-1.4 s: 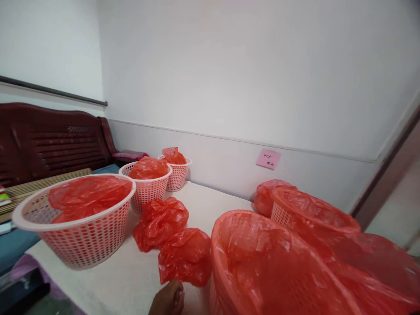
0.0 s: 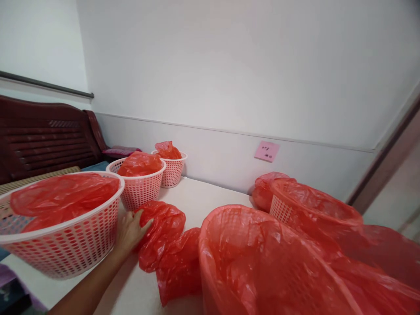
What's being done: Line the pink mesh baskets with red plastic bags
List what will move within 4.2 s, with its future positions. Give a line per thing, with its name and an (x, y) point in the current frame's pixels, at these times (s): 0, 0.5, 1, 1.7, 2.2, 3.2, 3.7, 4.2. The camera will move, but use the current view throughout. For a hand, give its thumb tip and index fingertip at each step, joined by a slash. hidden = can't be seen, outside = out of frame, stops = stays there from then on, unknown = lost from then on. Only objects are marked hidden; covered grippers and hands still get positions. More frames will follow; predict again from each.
crumpled red plastic bag: (159, 231) (157, 241) (153, 279) stops
small crumpled red plastic bag: (179, 266) (181, 268) outside outside outside hidden hidden hidden
pink mesh basket: (268, 277) (287, 303) hidden hidden hidden hidden hidden hidden
red plastic liner bag: (268, 262) (268, 271) (268, 286) (281, 300) (292, 301) outside outside outside
left hand: (150, 220)/(141, 211) (151, 242)/(153, 236) (196, 294)/(189, 245) (203, 311)/(213, 279) (217, 268)/(210, 269) (230, 275)/(232, 268) (234, 263)/(223, 262) (275, 231)/(263, 215)

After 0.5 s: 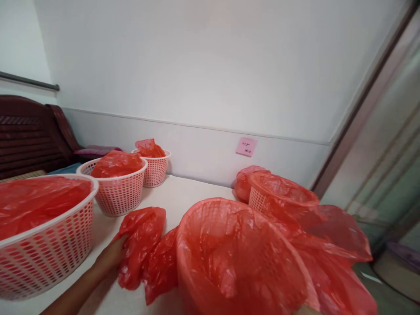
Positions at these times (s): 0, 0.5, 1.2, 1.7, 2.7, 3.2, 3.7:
crumpled red plastic bag: (139, 242) (122, 277) stops
small crumpled red plastic bag: (162, 264) outside outside outside hidden hidden hidden
pink mesh basket: (255, 279) outside hidden hidden hidden hidden hidden
red plastic liner bag: (244, 254) (239, 267) (247, 276) (253, 275) (252, 291) (275, 300) (297, 305)
left hand: (133, 243)/(135, 237) (175, 285)/(169, 240) (179, 299)/(190, 268) (188, 258)/(184, 259) (197, 261)/(201, 255) (201, 250)/(193, 251) (236, 216)/(227, 204)

